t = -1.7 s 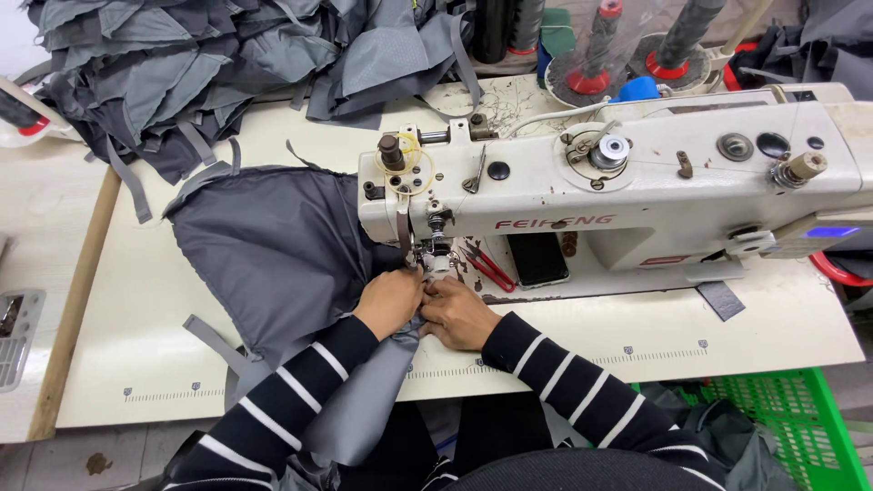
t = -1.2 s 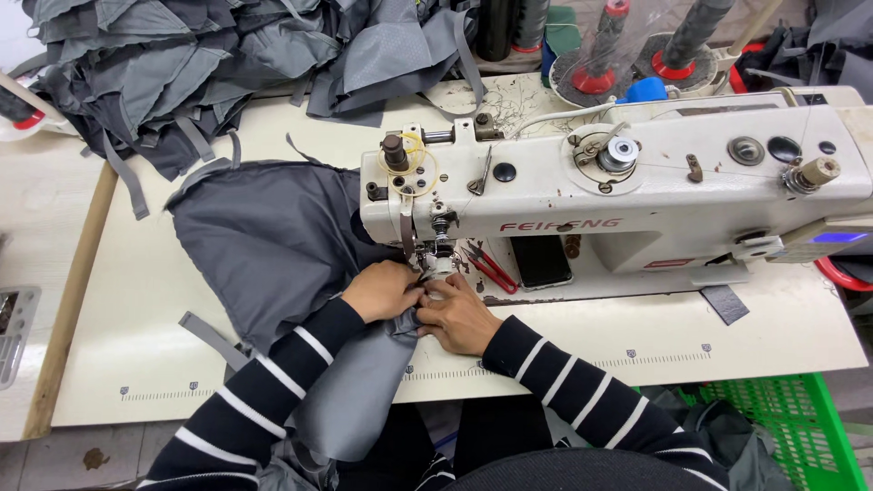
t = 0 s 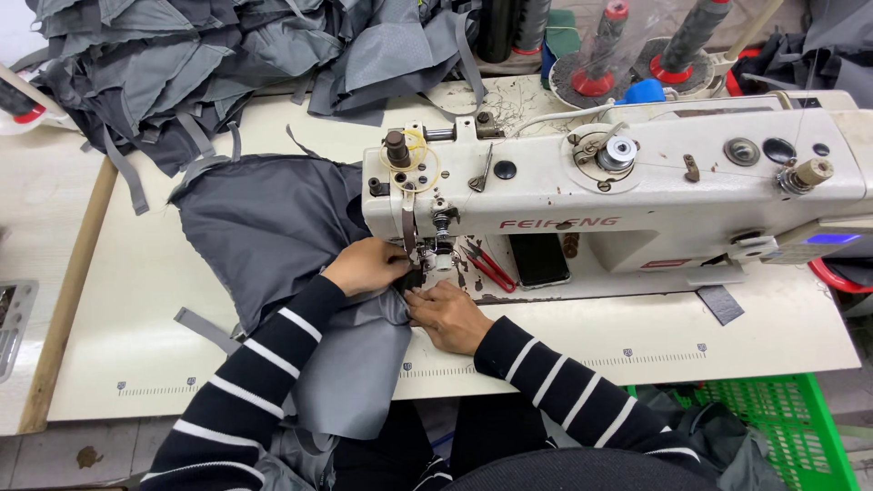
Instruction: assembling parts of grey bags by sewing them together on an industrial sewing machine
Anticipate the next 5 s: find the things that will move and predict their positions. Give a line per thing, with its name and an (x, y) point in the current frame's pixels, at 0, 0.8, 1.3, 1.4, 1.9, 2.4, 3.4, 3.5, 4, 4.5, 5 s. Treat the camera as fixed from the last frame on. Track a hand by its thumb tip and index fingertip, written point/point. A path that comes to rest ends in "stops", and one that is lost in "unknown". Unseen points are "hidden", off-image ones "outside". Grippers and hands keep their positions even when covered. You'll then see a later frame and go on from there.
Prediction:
left hand: (409, 262)/(410, 260) (400, 290)/(408, 275) (406, 277)/(408, 278) (406, 274)/(409, 276) (420, 336)/(436, 320) (275, 317)/(278, 309) (378, 292)/(374, 285) (385, 293)/(392, 270) (388, 289)/(388, 288) (411, 300)/(410, 282) (414, 286)/(419, 274)
right hand: (408, 318)/(412, 315) (418, 308)/(423, 314) (419, 308)/(430, 315) (419, 308)/(431, 315) (414, 317)/(413, 308) (391, 329)/(380, 303) (390, 404)/(399, 389) (382, 410)/(397, 394) (376, 332)/(382, 322) (424, 339)/(415, 314) (423, 335)/(414, 338)

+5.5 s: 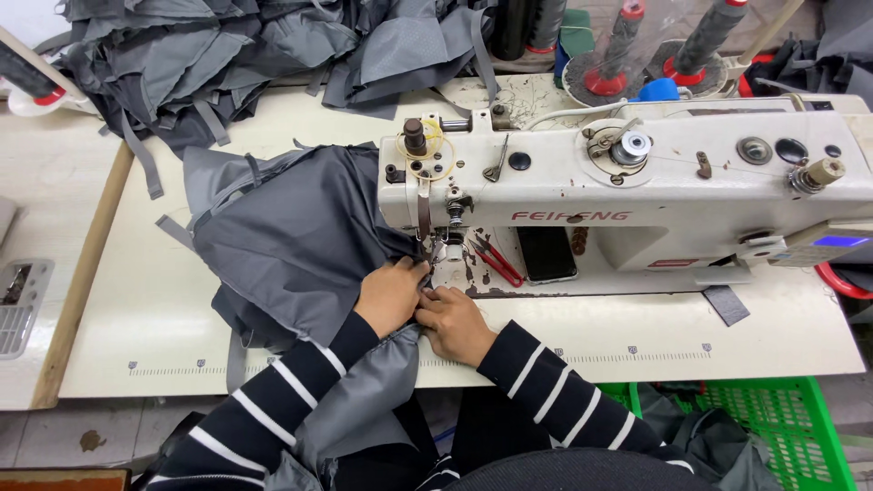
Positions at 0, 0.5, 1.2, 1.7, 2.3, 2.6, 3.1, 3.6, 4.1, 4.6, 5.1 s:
left hand: (414, 283)/(427, 266) (415, 282)/(426, 268) (409, 277)/(426, 258) (405, 293)/(425, 277) (403, 291)/(423, 272) (399, 291)/(413, 275) (404, 275)/(403, 266) (417, 294)/(419, 275) (402, 298)/(414, 280) (415, 292)/(422, 275) (424, 285)/(427, 269)
right hand: (422, 326)/(423, 324) (423, 321)/(422, 320) (689, 282)/(703, 263) (680, 291)/(701, 266) (677, 297)/(698, 269) (610, 301)/(607, 289) (374, 367)/(374, 334) (433, 346)/(433, 334) (434, 335)/(432, 336) (431, 334)/(425, 328) (442, 322)/(430, 319)

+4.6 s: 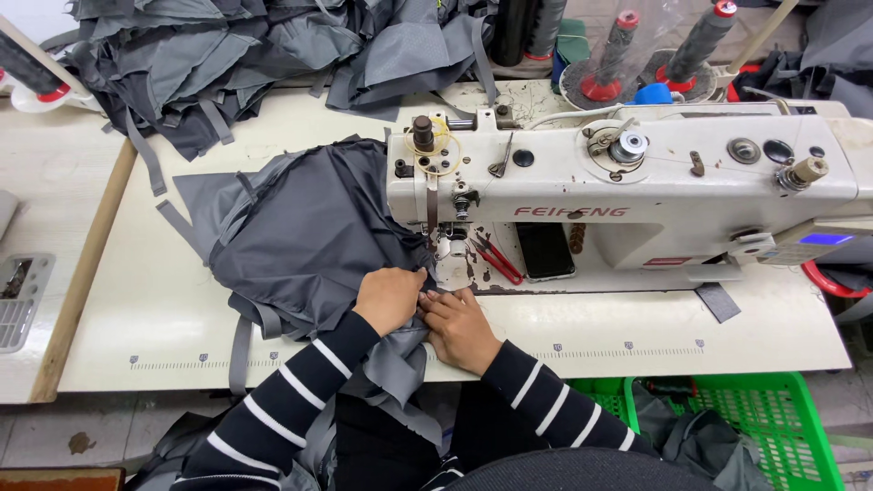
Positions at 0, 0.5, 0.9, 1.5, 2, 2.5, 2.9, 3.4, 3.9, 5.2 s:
left hand: (415, 289)/(422, 272) (425, 281)/(427, 266) (424, 282)/(428, 268) (433, 284)/(428, 269) (430, 278)/(427, 264) (429, 280)/(429, 272) (433, 273)/(430, 270) (435, 277)/(431, 266) (421, 279)/(426, 273) (417, 330)/(399, 303)
right hand: (431, 328)/(425, 323) (442, 316)/(431, 314) (446, 312)/(431, 311) (442, 316)/(436, 316) (441, 318)/(435, 316) (433, 320)/(430, 317) (433, 313)/(426, 308) (427, 319)/(421, 304) (668, 286)/(683, 266) (423, 360)/(423, 325)

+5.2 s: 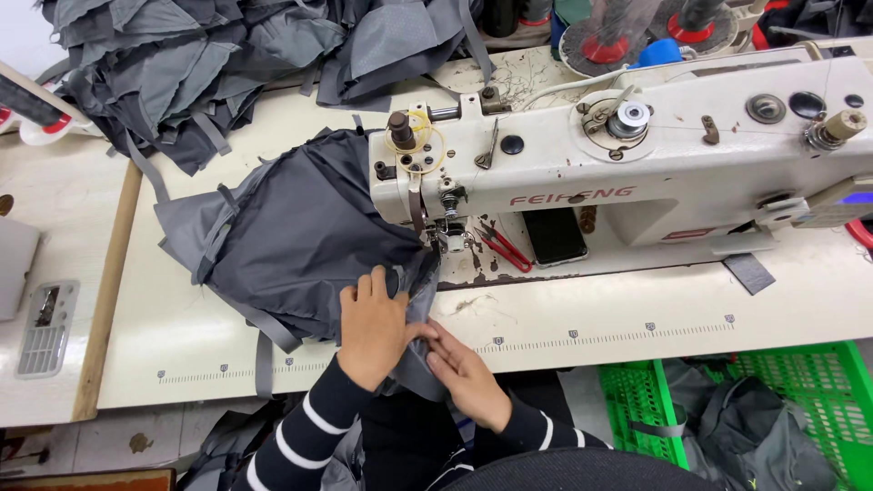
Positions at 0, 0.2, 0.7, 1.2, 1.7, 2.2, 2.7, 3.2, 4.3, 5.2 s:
grey fabric bag with straps: (311, 243) (310, 240) (314, 257) (317, 263) (319, 261) (320, 254) (326, 243) (328, 243) (321, 238) (317, 226)
left hand: (424, 325)/(403, 299) (398, 324)/(384, 321) (414, 359)/(402, 347) (424, 321)/(423, 299) (424, 341)/(435, 320) (424, 327)/(433, 310) (436, 316)/(444, 296) (435, 318)/(444, 296) (429, 313)/(438, 289) (430, 298)/(434, 272)
right hand: (431, 355)/(430, 319) (410, 360)/(424, 316) (387, 420)/(387, 415) (433, 350)/(426, 342) (438, 352)/(429, 345) (436, 342)/(433, 339) (440, 336)/(436, 333) (446, 335)/(438, 334) (437, 332)/(430, 333) (438, 321)/(429, 319)

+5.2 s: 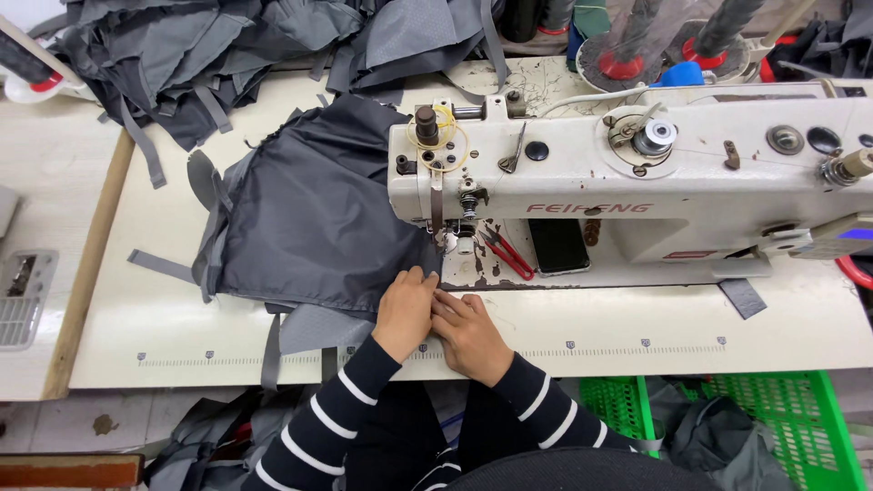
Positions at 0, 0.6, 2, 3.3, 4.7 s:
grey fabric bag with straps: (321, 218) (325, 216) (321, 218) (318, 212) (253, 279)
red thread snips: (507, 255) (507, 255) (507, 255) (507, 255) (476, 270)
left hand: (428, 301)/(434, 276) (424, 304)/(440, 283) (421, 296)/(432, 283) (427, 305)/(432, 303) (305, 412)/(292, 400)
right hand: (437, 326)/(428, 323) (437, 323)/(421, 325) (434, 322)/(432, 323) (433, 338)/(426, 336) (480, 288)/(460, 272)

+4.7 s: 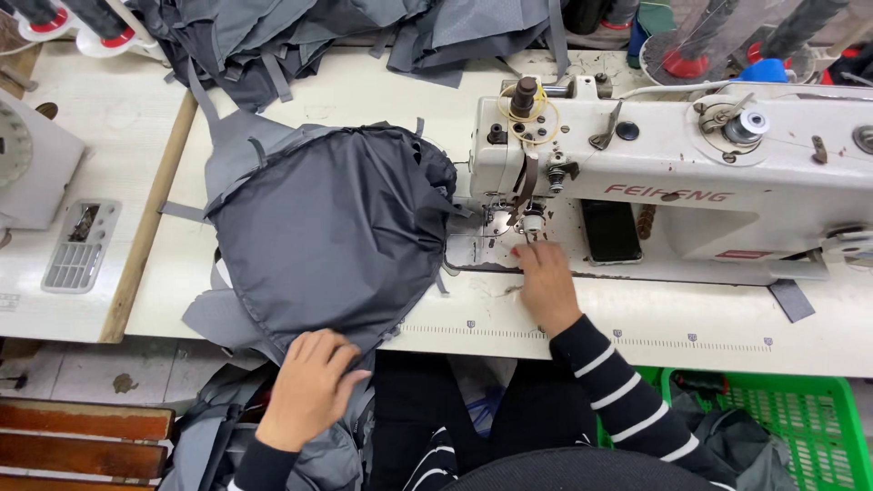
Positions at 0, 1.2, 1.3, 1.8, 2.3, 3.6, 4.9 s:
grey fabric bag with straps: (325, 235) (320, 234) (321, 234) (320, 242) (319, 254) (374, 296) (415, 292)
red thread snips: (529, 248) (460, 268) (462, 266) (442, 272) (420, 293) hidden hidden
left hand: (366, 366)/(353, 354) (297, 306)/(307, 307) (284, 307)/(290, 326) (268, 312)/(276, 325) (304, 342)/(314, 346) (453, 395)/(457, 383) (520, 325)/(531, 328)
right hand: (534, 265)/(514, 249) (449, 269)/(449, 245) (446, 264)/(455, 238) (429, 274)/(437, 263) (407, 295)/(423, 285) (511, 378)/(527, 386) (548, 383)/(560, 360)

